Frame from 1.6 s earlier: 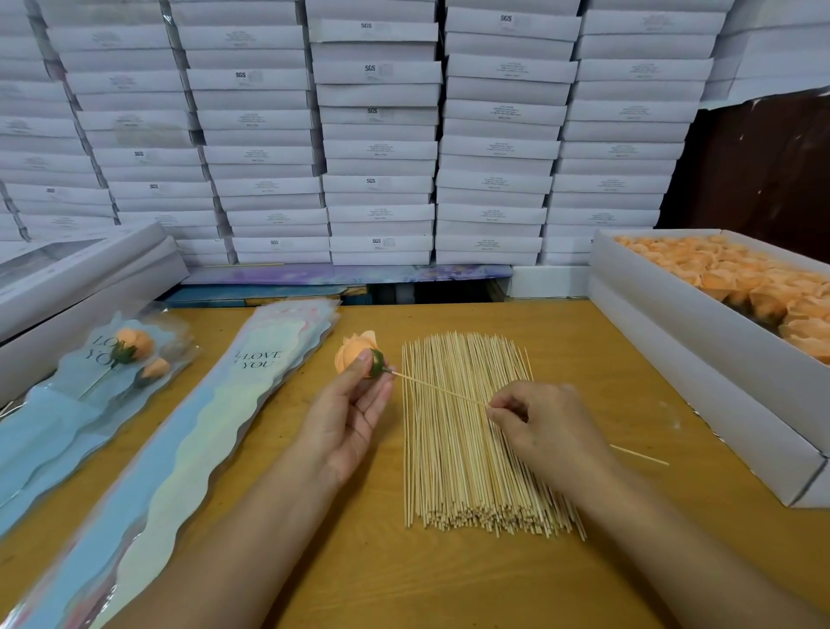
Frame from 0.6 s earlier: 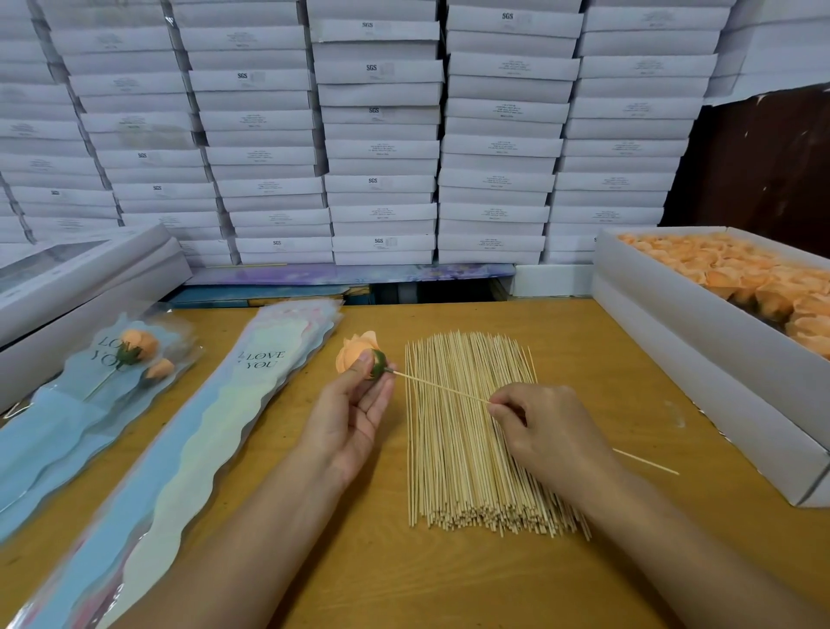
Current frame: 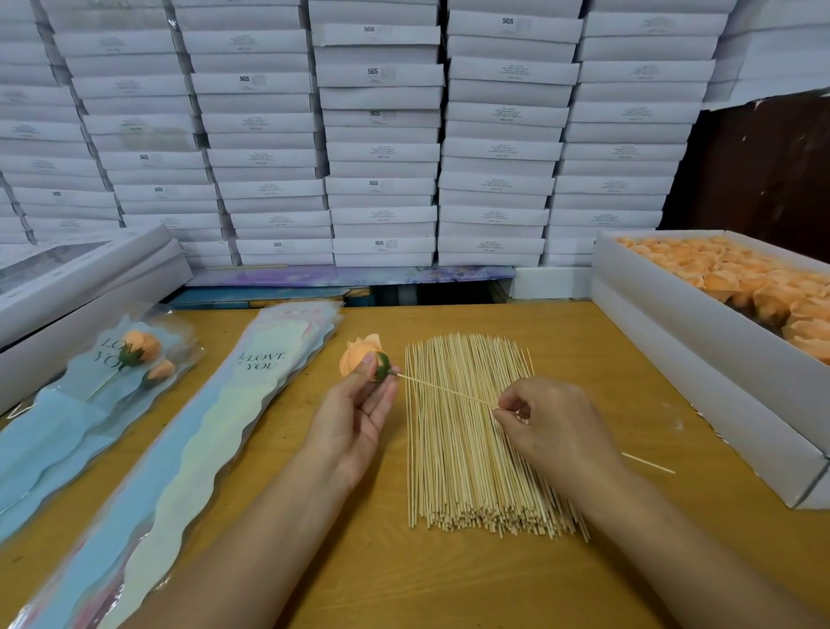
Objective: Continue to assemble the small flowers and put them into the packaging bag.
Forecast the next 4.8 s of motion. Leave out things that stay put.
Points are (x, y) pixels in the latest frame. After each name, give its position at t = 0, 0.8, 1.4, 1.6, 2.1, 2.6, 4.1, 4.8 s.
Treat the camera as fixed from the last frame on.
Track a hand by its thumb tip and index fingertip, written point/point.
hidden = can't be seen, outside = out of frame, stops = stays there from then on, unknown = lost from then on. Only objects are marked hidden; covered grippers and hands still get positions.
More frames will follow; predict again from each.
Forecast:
orange rose head: (364, 358) (364, 362) (364, 362) (361, 359) (363, 353) (365, 353) (493, 253) (501, 247)
thin bamboo stick: (532, 421) (530, 425) (529, 422) (528, 417) (528, 430) (522, 456) (496, 421) (501, 416)
pale green LOVE YOU packaging sleeve: (210, 446) (210, 446) (210, 446) (210, 446) (210, 446) (210, 446) (210, 446) (192, 455)
left hand: (377, 362)/(386, 360) (380, 364)/(388, 363) (378, 366)/(386, 364) (376, 361)/(385, 360) (378, 356)/(388, 357) (378, 355)/(389, 359) (303, 349)/(304, 345) (238, 386)/(202, 386)
right hand: (493, 403)/(495, 403) (491, 407)/(495, 416) (490, 409)/(497, 424) (486, 403)/(486, 411) (504, 424)/(499, 415) (513, 462)/(503, 456) (488, 424)/(478, 400) (494, 416)/(484, 394)

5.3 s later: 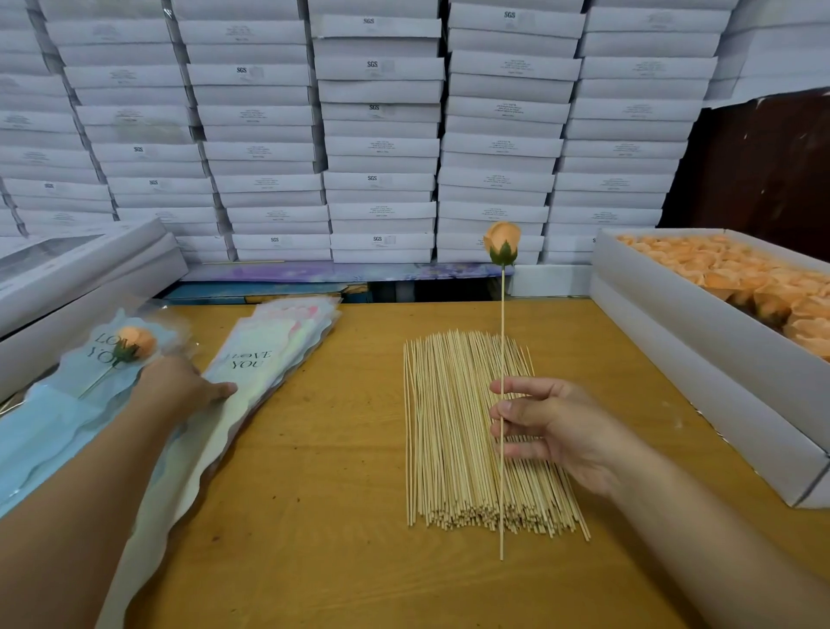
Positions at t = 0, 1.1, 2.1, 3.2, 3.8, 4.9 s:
orange rose head: (502, 241) (504, 236) (459, 247) (483, 223) (496, 118) (468, 214)
thin bamboo stick: (502, 412) (503, 409) (493, 432) (497, 403) (492, 268) (439, 375)
pale green LOVE YOU packaging sleeve: (189, 454) (386, 506) (457, 529) (419, 551) (411, 558) (396, 549)
left hand: (236, 388)/(196, 372) (407, 431)/(412, 398) (427, 399)/(441, 392) (446, 430)/(440, 410) (448, 441)/(442, 421) (439, 429)/(439, 415)
right hand: (495, 412)/(484, 390) (498, 405)/(479, 380) (484, 427)/(468, 406) (494, 412)/(477, 393) (484, 269)/(480, 252) (423, 369)/(430, 364)

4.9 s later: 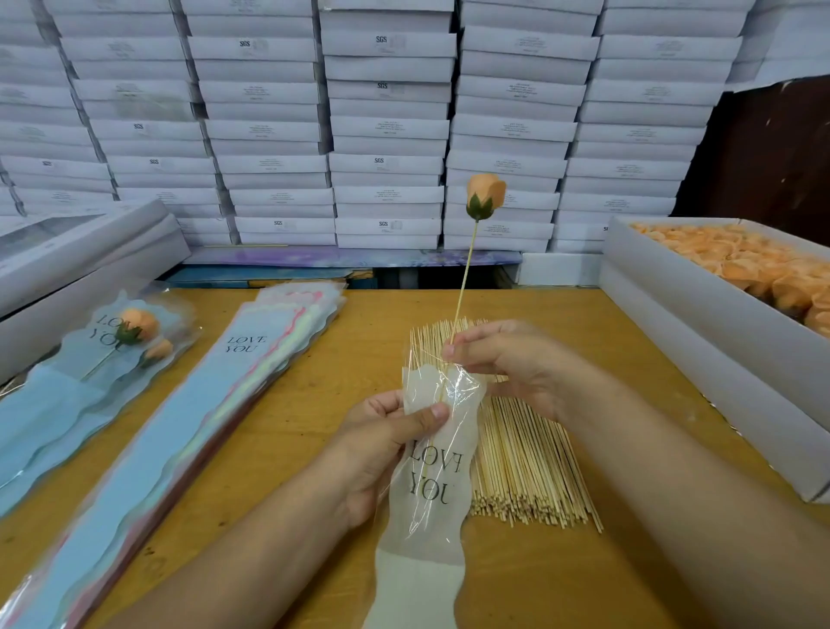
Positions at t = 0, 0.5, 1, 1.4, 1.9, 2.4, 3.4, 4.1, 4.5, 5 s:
orange rose head: (484, 196) (489, 197) (460, 274) (458, 272) (454, 306) (452, 312) (438, 361) (428, 389) (431, 396) (430, 417)
thin bamboo stick: (450, 363) (460, 367) (439, 441) (446, 439) (433, 468) (441, 477) (435, 523) (407, 547) (413, 552) (407, 565)
pale green LOVE YOU packaging sleeve: (423, 545) (437, 559) (429, 556) (437, 560) (417, 553) (427, 559) (422, 558) (405, 554) (409, 556) (410, 559)
left hand: (451, 417)/(450, 403) (461, 431)/(459, 417) (457, 415)/(447, 404) (460, 419)/(453, 408) (450, 412)/(453, 403) (457, 418)/(452, 405) (444, 405)/(443, 398) (426, 388)/(425, 385) (429, 386)/(438, 380) (433, 391)/(436, 388)
right hand: (434, 356)/(440, 351) (465, 267)/(458, 271) (440, 342)/(433, 352) (454, 299)/(454, 308) (441, 346)/(441, 348) (468, 278)/(464, 271) (441, 318)/(423, 333) (425, 335)/(415, 349) (431, 315)/(416, 336) (427, 308)/(408, 339)

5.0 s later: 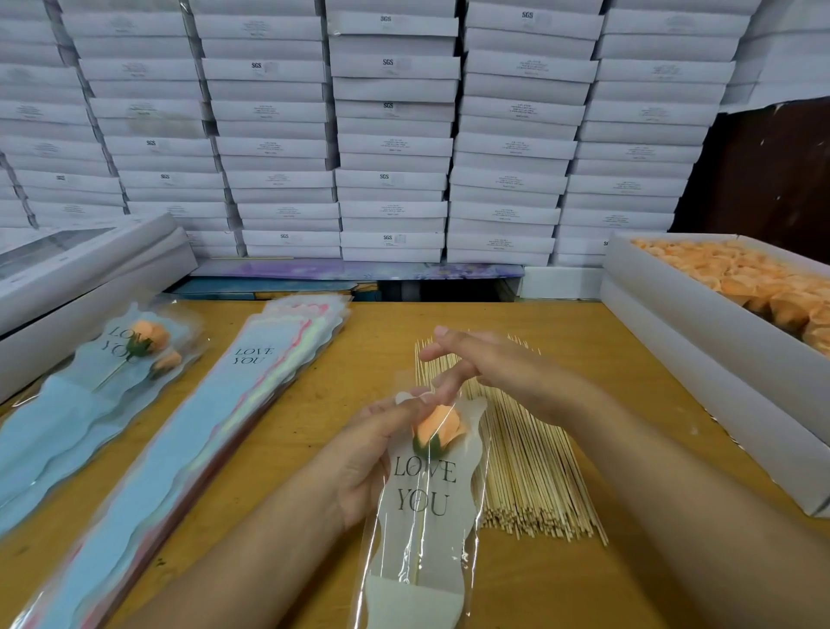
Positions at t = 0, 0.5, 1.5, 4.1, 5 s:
orange rose head: (437, 429) (421, 414) (471, 352) hidden (142, 311)
thin bamboo stick: (415, 577) (425, 560) (459, 487) hidden hidden
pale green LOVE YOU packaging sleeve: (418, 571) (425, 545) (449, 478) hidden (89, 400)
left hand: (440, 404)/(442, 400) (422, 387)/(418, 389) (471, 461)/(471, 458) unknown
right hand: (434, 323)/(415, 353) (443, 397)/(444, 402) (460, 388)/(465, 388) unknown

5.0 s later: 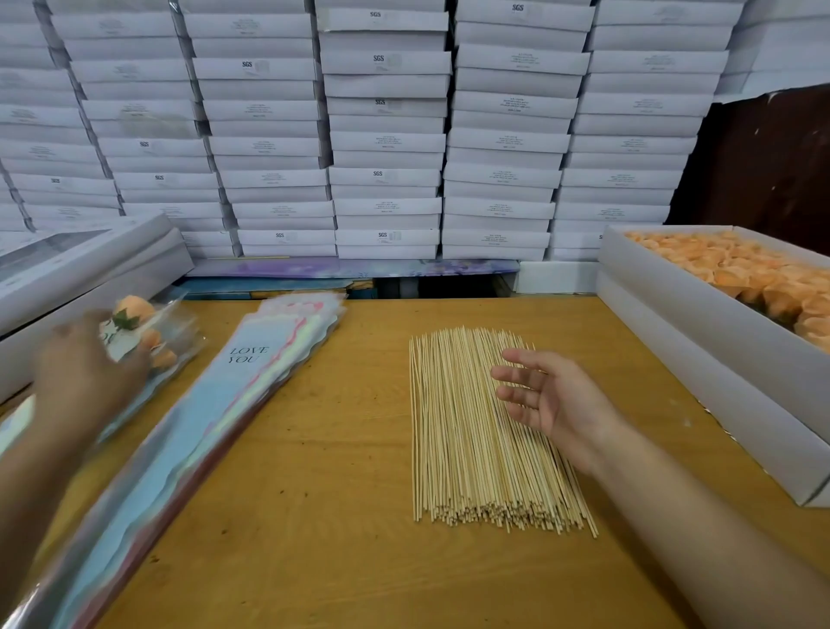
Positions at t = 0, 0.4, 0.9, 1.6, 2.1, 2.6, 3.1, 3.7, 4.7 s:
orange rose head: hidden hidden hidden hidden hidden hidden hidden (485, 394) (404, 380)

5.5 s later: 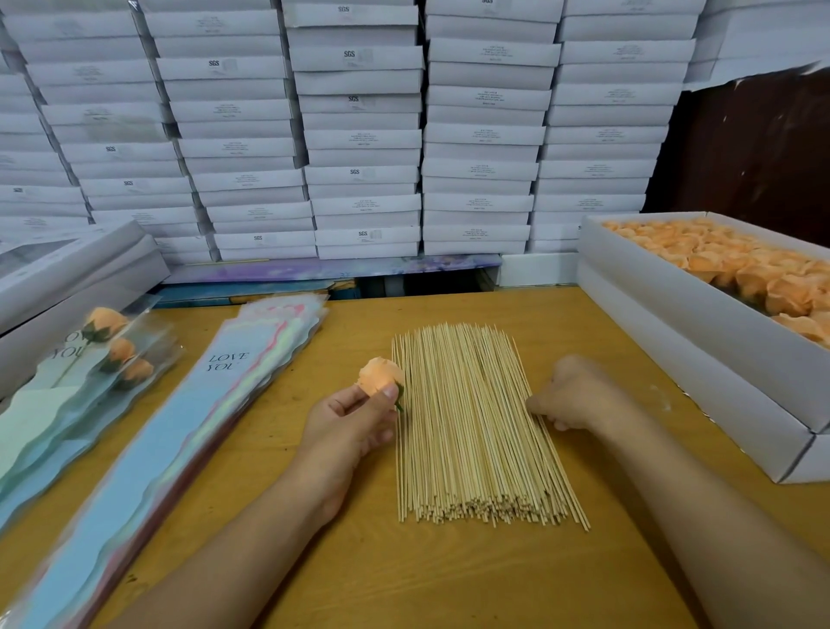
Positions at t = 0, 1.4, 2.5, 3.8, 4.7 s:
orange rose head: (381, 379) (374, 375) (344, 337) (348, 340) (322, 345)
thin bamboo stick: (541, 419) (551, 395) (502, 397) (504, 401) (491, 382)
left hand: (394, 389)/(396, 379) (387, 387)/(396, 380) (357, 340)/(368, 341) (361, 344)/(372, 344) (338, 343)/(347, 343)
right hand: (532, 405)/(545, 414) (540, 385)/(539, 393) (496, 400)/(498, 403) (492, 399)/(483, 399) (483, 380)/(483, 392)

